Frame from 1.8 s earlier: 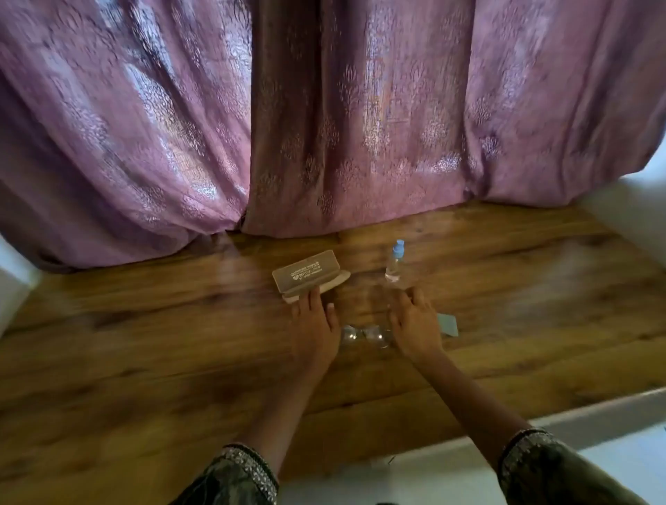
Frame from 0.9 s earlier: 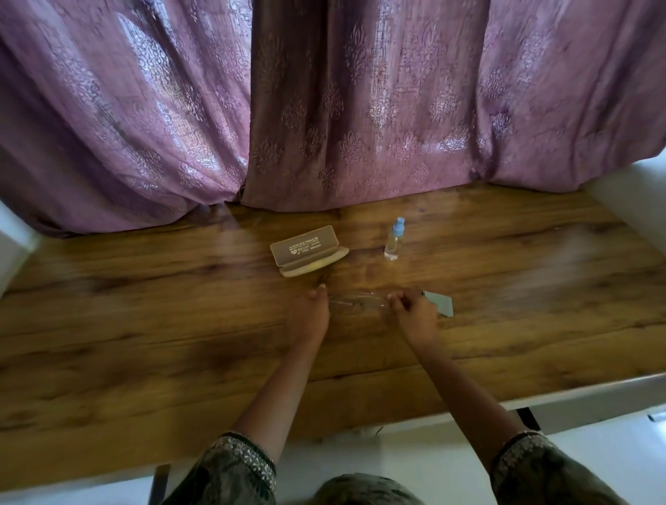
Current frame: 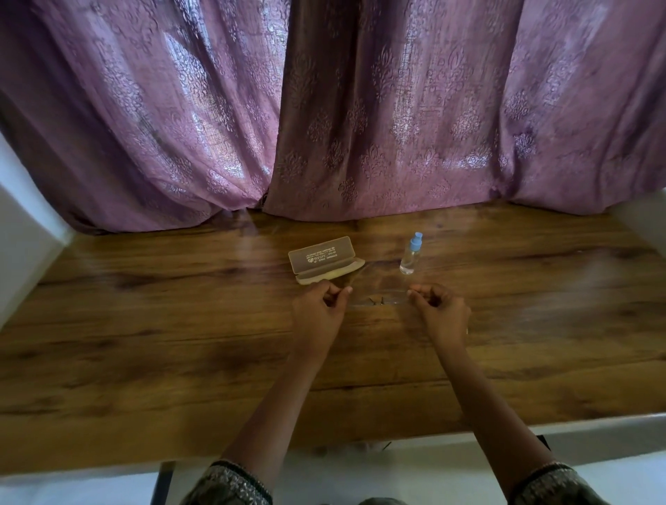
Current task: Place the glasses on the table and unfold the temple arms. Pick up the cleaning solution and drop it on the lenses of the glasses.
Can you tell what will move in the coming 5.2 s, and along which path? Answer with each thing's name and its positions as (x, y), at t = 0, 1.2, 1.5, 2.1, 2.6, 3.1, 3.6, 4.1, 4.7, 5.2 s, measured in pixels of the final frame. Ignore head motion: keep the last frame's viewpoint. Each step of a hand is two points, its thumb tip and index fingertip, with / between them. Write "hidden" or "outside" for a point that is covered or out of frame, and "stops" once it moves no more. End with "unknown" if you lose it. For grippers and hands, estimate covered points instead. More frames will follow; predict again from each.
thin-framed eyeglasses: (377, 299) (366, 295) (365, 289) (371, 263) (369, 236) stops
small spray bottle with blue top: (411, 254) (411, 254) (411, 254) (411, 254) (411, 254) (411, 249) (418, 266) (394, 271) (385, 256) (368, 262)
left hand: (349, 289)/(345, 295) (323, 283)/(322, 291) (329, 282)/(329, 283) (336, 274)/(337, 271) (342, 254)/(344, 256) (333, 250)/(338, 252) (333, 251)/(336, 250) (333, 247)/(337, 248) (331, 242)/(335, 244) (330, 241)/(335, 247)
right hand: (412, 291)/(412, 285) (405, 269)/(402, 274) (400, 257)/(398, 265) (421, 235)/(412, 245) (417, 256)/(429, 244) (409, 259)/(411, 253) (409, 267)/(418, 267) (388, 271)/(394, 262) (372, 262)/(397, 218) (360, 272)/(364, 230)

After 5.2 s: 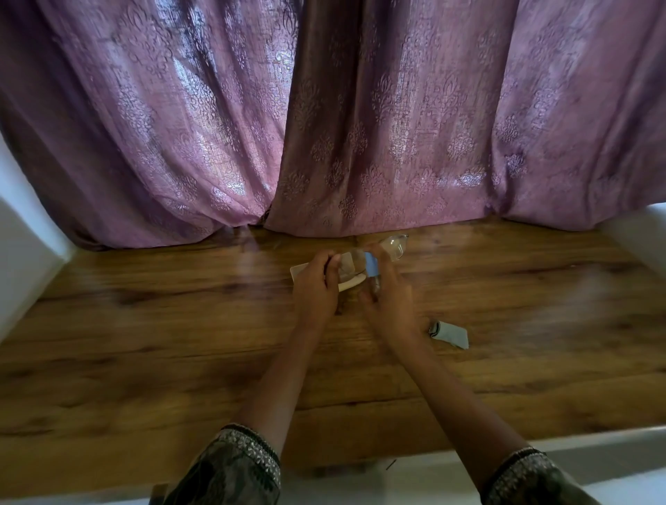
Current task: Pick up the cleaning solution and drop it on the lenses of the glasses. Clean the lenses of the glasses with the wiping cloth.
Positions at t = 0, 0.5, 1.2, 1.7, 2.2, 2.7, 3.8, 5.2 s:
thin-framed eyeglasses: (369, 251) (370, 252) (372, 252) (372, 251) (374, 253) (374, 249) (377, 242) (384, 256)
small spray bottle with blue top: (374, 276) (376, 275) (407, 260) (413, 258) (412, 263) (420, 261) (444, 281) (448, 285)
small grey-green wiping cloth: (450, 334) (450, 334) (450, 334) (450, 334) (450, 334) (450, 334) (450, 334) (434, 302)
left hand: (334, 256)/(338, 262) (334, 256)/(338, 261) (333, 254)/(338, 259) (331, 253)/(336, 258) (334, 257)/(339, 262) (335, 252)/(339, 257) (339, 245)/(343, 249) (347, 259)/(350, 266)
right hand: (364, 286)/(367, 245) (366, 281)/(370, 242) (394, 261)/(406, 228) (402, 266)/(411, 235) (403, 271)/(406, 242) (410, 267)/(419, 239) (437, 288)/(441, 279) (430, 314)/(433, 299)

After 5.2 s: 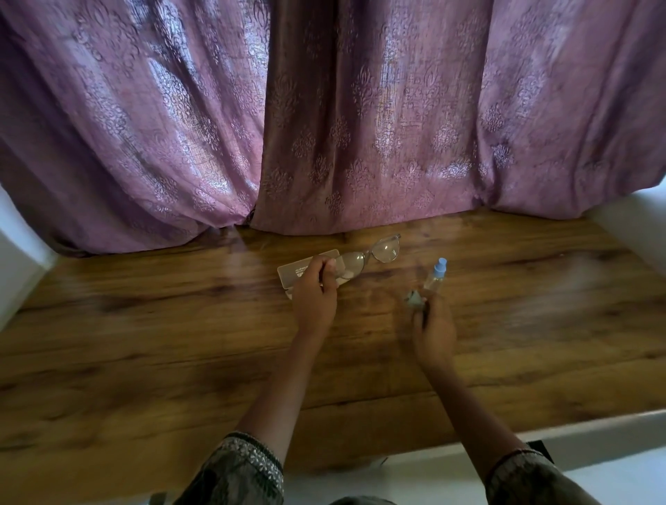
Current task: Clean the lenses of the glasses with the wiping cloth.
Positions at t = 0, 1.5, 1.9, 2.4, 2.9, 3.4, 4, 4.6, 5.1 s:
small grey-green wiping cloth: (416, 301) (349, 266) (354, 268) (352, 265) (347, 268) (336, 269) (321, 274) (335, 279) (336, 277)
right hand: (418, 310)/(421, 294) (352, 269)/(352, 260) (361, 273)/(361, 258) (364, 272)/(362, 256) (363, 277)/(361, 259) (359, 274)/(355, 257) (346, 285)/(341, 266) (356, 290)/(352, 272) (359, 286)/(357, 267)

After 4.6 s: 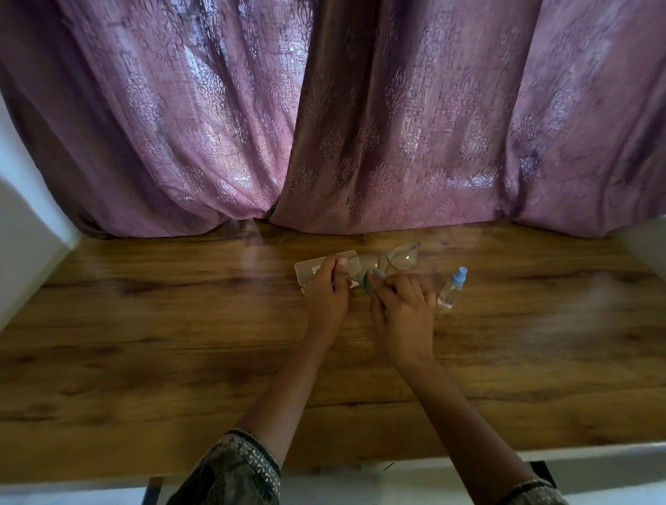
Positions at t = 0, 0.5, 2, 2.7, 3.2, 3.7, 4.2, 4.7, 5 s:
small grey-green wiping cloth: (370, 279) (373, 277) (410, 262) (412, 253) (412, 252) (411, 262) (413, 256) (413, 261) (395, 272)
right hand: (377, 292)/(373, 273) (380, 288)/(378, 269) (413, 275)/(411, 258) (415, 264)/(412, 246) (417, 264)/(415, 247) (415, 275)/(412, 256) (417, 272)/(413, 253) (415, 275)/(411, 256) (398, 292)/(393, 269)

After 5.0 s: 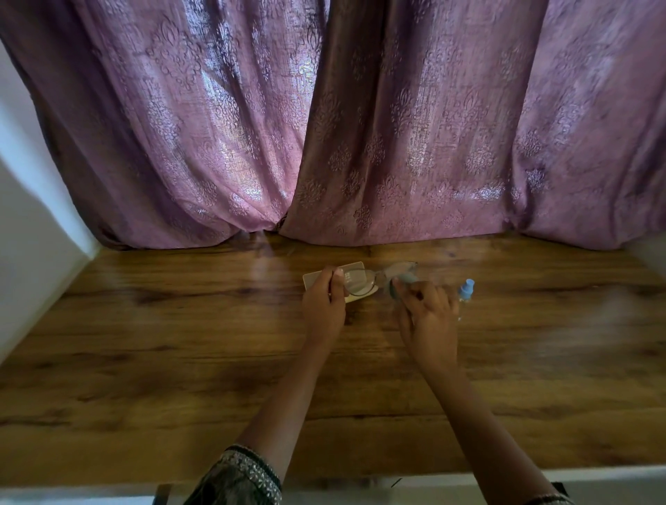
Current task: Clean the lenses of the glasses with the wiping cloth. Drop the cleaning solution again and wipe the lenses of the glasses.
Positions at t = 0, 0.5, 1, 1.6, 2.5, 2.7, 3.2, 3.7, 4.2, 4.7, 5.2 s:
thin-framed eyeglasses: (379, 276) (380, 276) (377, 279) (372, 279) (358, 281) (355, 281) (358, 284) (366, 261) (377, 274) (390, 270) (386, 269)
small grey-green wiping cloth: (401, 284) (400, 287) (400, 291) (407, 283) (433, 351) stops
left hand: (337, 271)/(346, 283) (339, 271)/(346, 281) (336, 272)/(345, 281) (328, 273)/(338, 286) (308, 269)/(316, 284) (307, 264)/(314, 279) (314, 268)/(329, 278) (351, 260)/(354, 238) (351, 269)/(355, 257) (346, 267)/(348, 257) (343, 264)/(344, 255)
right hand: (405, 304)/(399, 281) (409, 306)/(405, 283) (404, 310)/(400, 286) (414, 304)/(408, 283) (438, 290)/(427, 282) (429, 281)/(407, 283) (416, 278)/(408, 282) (419, 275)/(414, 273) (409, 278)/(406, 277) (471, 284)/(470, 278) (458, 301)/(472, 292)

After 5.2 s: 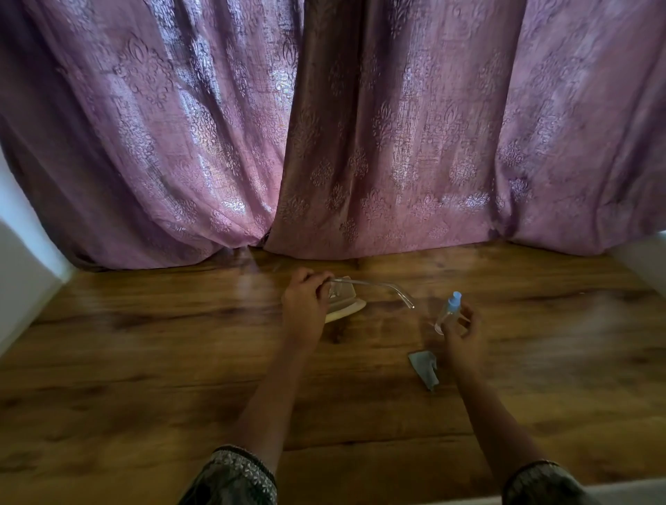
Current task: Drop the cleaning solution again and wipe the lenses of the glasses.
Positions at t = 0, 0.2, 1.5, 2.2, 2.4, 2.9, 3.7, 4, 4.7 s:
thin-framed eyeglasses: (373, 286) (372, 286) (348, 279) (362, 272) (364, 273) (363, 274) (363, 277) (358, 276) (356, 277)
small spray bottle with blue top: (448, 312) (449, 313) (383, 334) (347, 323) (348, 322) (348, 320) (349, 326) (377, 314) (373, 315)
right hand: (447, 316)/(460, 306) (447, 315)/(461, 306) (380, 321)/(394, 304) (347, 308)/(354, 284) (349, 302)/(356, 267) (340, 310)/(343, 271) (347, 310)/(350, 274) (371, 298)/(381, 264) (368, 302)/(376, 270)

